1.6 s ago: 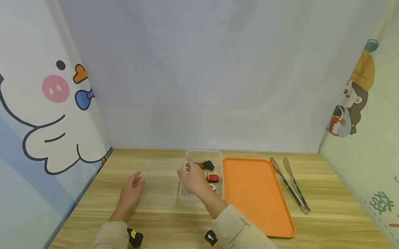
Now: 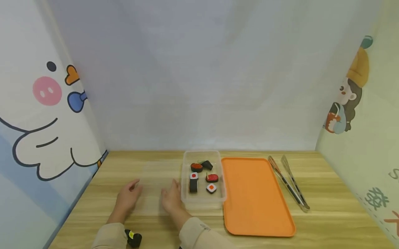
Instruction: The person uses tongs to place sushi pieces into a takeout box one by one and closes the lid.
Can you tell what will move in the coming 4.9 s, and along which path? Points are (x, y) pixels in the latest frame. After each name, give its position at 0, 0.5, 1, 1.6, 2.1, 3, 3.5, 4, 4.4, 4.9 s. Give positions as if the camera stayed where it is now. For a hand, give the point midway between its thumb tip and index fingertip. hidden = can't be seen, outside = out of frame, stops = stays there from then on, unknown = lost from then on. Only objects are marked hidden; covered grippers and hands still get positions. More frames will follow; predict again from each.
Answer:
clear plastic lid: (156, 187) (149, 191) (143, 191) (160, 179) (194, 169) (206, 152) (208, 156) (205, 168) (203, 176) (203, 176)
left hand: (142, 179) (137, 181) (129, 181) (143, 167) (173, 161) (181, 153) (182, 155) (185, 159) (184, 165) (186, 168)
right hand: (168, 180) (168, 181) (164, 179) (180, 164) (210, 157) (226, 150) (225, 152) (219, 158) (217, 167) (215, 171)

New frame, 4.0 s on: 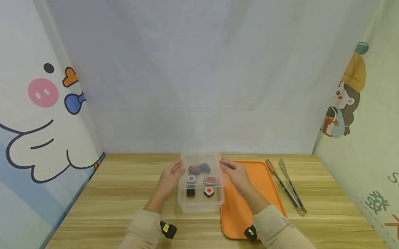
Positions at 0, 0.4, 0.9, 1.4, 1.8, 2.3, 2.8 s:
clear plastic lid: (203, 170) (201, 179) stops
left hand: (182, 161) (181, 167) (183, 171) (184, 177) (183, 178) (183, 176) (184, 167)
right hand: (217, 161) (214, 169) (213, 174) (209, 178) (208, 180) (209, 176) (209, 167)

